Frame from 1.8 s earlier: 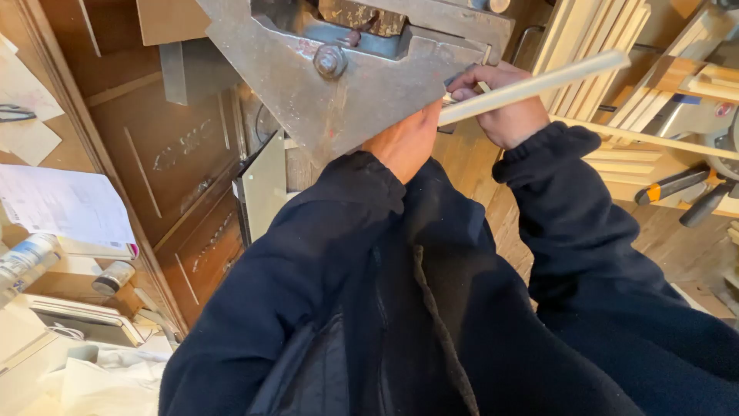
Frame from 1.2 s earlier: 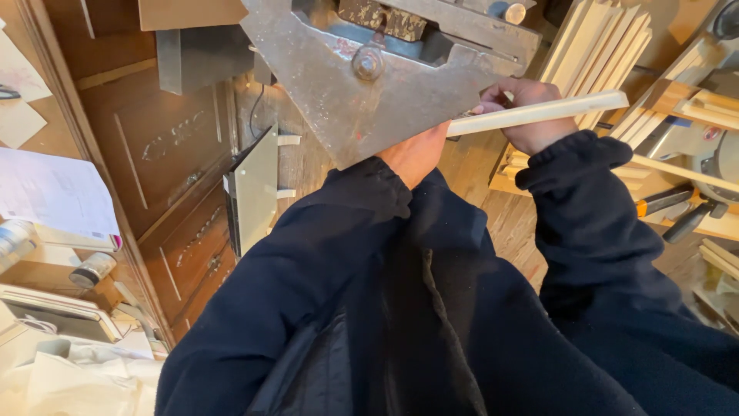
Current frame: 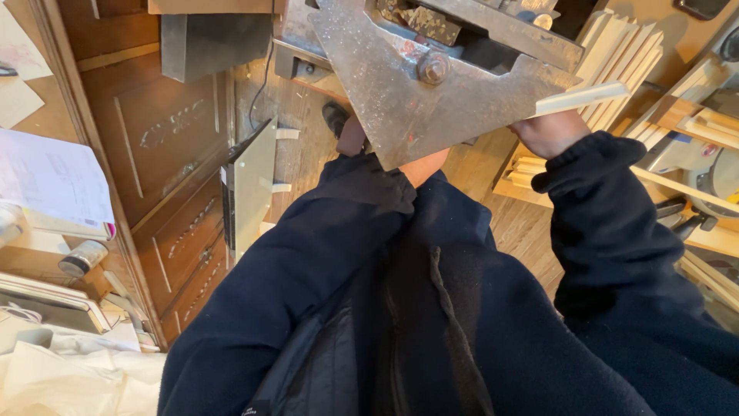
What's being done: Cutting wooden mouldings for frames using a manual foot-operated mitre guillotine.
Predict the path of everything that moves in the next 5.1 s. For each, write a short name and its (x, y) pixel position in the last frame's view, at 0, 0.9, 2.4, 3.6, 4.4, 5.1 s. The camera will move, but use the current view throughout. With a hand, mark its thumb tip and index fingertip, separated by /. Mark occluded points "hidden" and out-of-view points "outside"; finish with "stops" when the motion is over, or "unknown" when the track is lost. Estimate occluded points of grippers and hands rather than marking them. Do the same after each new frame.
short mitred wooden moulding: (554, 104) (554, 79) (491, 85) (492, 82) stops
long wooden moulding strip: (681, 188) (675, 179) outside outside outside outside
right hand: (499, 115)/(496, 98) (479, 106)/(473, 84) (488, 96)/(478, 84) stops

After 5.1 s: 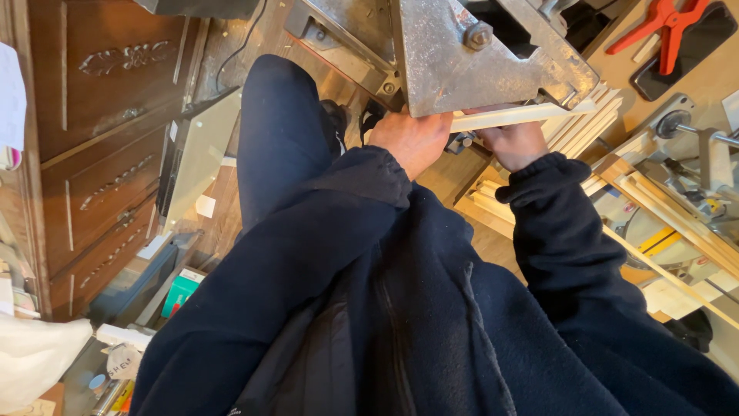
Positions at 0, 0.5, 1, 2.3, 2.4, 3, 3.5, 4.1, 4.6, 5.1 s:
short mitred wooden moulding: (494, 118) (495, 118) (500, 124) (504, 126) (506, 132) (474, 225) (150, 83) (348, 264) (318, 97) (369, 149)
long wooden moulding strip: (664, 274) (665, 270) (654, 266) (644, 285) (643, 287) (560, 312) (492, 355) (461, 362) (529, 298) (514, 251)
small wooden offcut: hidden hidden hidden hidden hidden hidden (157, 136) (311, 241) (265, 121) (304, 166)
small wooden stick: hidden hidden hidden hidden hidden hidden (418, 253) (456, 254) (485, 254) (442, 215)
left hand: (437, 127)/(439, 116) (440, 129)/(439, 119) (440, 130)/(443, 114) (445, 126)/(447, 111) (443, 130)/(451, 108) (417, 189)/(425, 184) (144, 153)/(140, 136) (297, 253)/(295, 241) (250, 114)/(251, 101) (308, 163)/(314, 151)
right hand: (477, 125)/(470, 111) (477, 127)/(472, 115) (478, 128)/(472, 114) (480, 129)/(472, 116) (482, 128)/(476, 115) (456, 208)/(452, 191) (393, 234)/(393, 225) (342, 243)/(336, 234) (455, 246)/(466, 234) (431, 212)/(437, 205)

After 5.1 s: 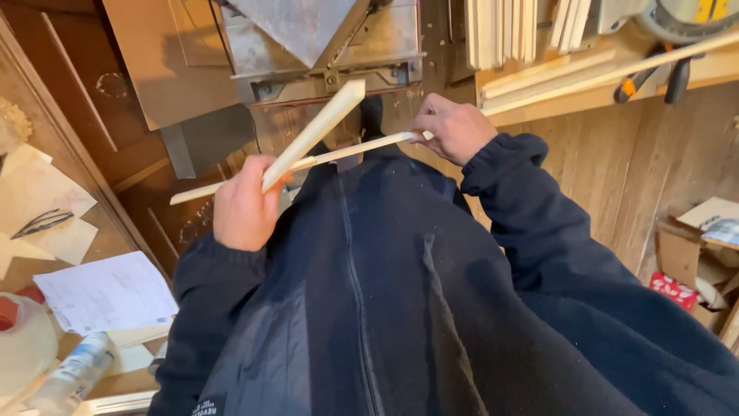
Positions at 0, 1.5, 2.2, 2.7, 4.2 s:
short mitred wooden moulding: (309, 136) (142, 136) (91, 169) (130, 155) (286, 111)
long wooden moulding strip: (508, 106) (452, 139) (439, 131) (419, 143) (351, 158)
small wooden offcut: (281, 180) (175, 174) (160, 190) (180, 185) (193, 194)
small wooden stick: (427, 135) (446, 138) (452, 126) (192, 165) (302, 104)
left hand: (282, 177)/(278, 167) (187, 181)/(186, 181) (191, 186)/(181, 188) (210, 182)/(197, 181) (223, 202)/(223, 179)
right hand: (416, 141)/(416, 133) (429, 141)/(433, 135) (430, 129)/(435, 122) (163, 193)/(143, 157) (273, 108)/(275, 122)

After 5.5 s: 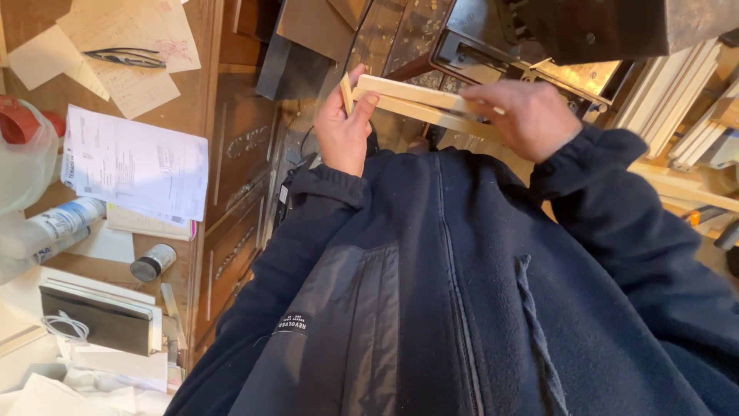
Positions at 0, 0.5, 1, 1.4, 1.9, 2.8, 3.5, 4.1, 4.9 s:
short mitred wooden moulding: (425, 96) (420, 102) (423, 104) (422, 104) (424, 103) (463, 125) (453, 35) (462, 12) outside
long wooden moulding strip: (647, 179) (652, 172) (648, 173) (655, 175) (655, 176) (664, 168) (658, 111) (670, 82) (635, 54)
small wooden offcut: (346, 95) (352, 96) (353, 96) (351, 94) (352, 93) (474, 110) (430, 40) (448, 21) outside
small wooden stick: (499, 110) (494, 116) (492, 119) hidden hidden hidden hidden hidden (508, 47)
left hand: (372, 93)/(365, 70) (374, 92)/(369, 76) (375, 91)/(371, 75) (372, 90)/(371, 81) (374, 89)/(370, 73) (444, 118)/(450, 103) (420, 24)/(426, 19) (432, 9)/(431, 6) outside
right hand: (479, 109)/(469, 91) (474, 114)/(461, 98) (471, 117)/(460, 97) (484, 145)/(481, 95) (487, 141)/(482, 93) (506, 148)/(499, 104) (662, 130)/(655, 121) (668, 104)/(702, 80) (496, 60)/(515, 15)

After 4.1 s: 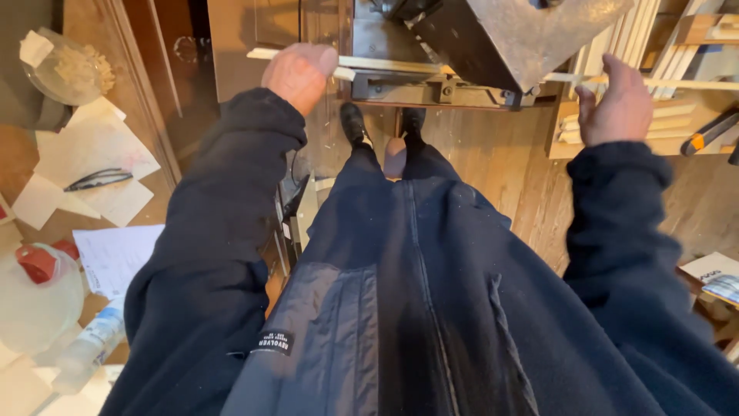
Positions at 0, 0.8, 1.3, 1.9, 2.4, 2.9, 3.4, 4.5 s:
short mitred wooden moulding: (352, 62) (339, 57) (323, 50) (331, 54) (335, 51) (322, 47) (321, 43) (256, 32)
long wooden moulding strip: (566, 77) (508, 76) (488, 77) (493, 84) (507, 81) (520, 69) (559, 72) (591, 54)
small wooden offcut: (343, 74) (323, 68) (244, 87) (255, 65) (256, 63) (291, 128) (330, 107) hidden
small wooden stick: hidden (404, 83) (392, 84) (390, 89) (397, 86) (395, 79) hidden hidden
left hand: (324, 69)/(321, 68) (321, 67)/(310, 51) (251, 71)/(248, 52) (267, 54)/(266, 44) (272, 48)/(272, 40) (295, 127)/(303, 132) (323, 116)/(333, 98) (384, 40)/(389, 32)
right hand: (582, 87)/(606, 58) (398, 96)/(399, 54) (390, 98)/(388, 53) (392, 105)/(389, 58) (395, 103)/(397, 56) (390, 98)/(395, 45) (394, 90)/(399, 46) (414, 81)/(414, 43)

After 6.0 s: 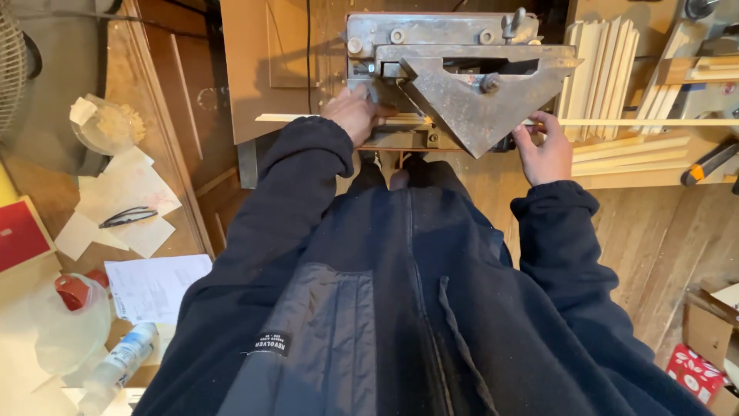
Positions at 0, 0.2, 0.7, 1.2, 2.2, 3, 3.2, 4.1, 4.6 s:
short mitred wooden moulding: (312, 119) (309, 120) (290, 120) (288, 119) (284, 117) (283, 119) (284, 119) (281, 113) (278, 114)
right hand: (516, 129)/(533, 116) (515, 129)/(533, 118) (515, 129)/(532, 118) (515, 130)/(532, 118) (513, 129)/(530, 117) (512, 129)/(529, 118) (513, 128)/(529, 118) (500, 129)/(509, 116) (497, 130)/(514, 113)

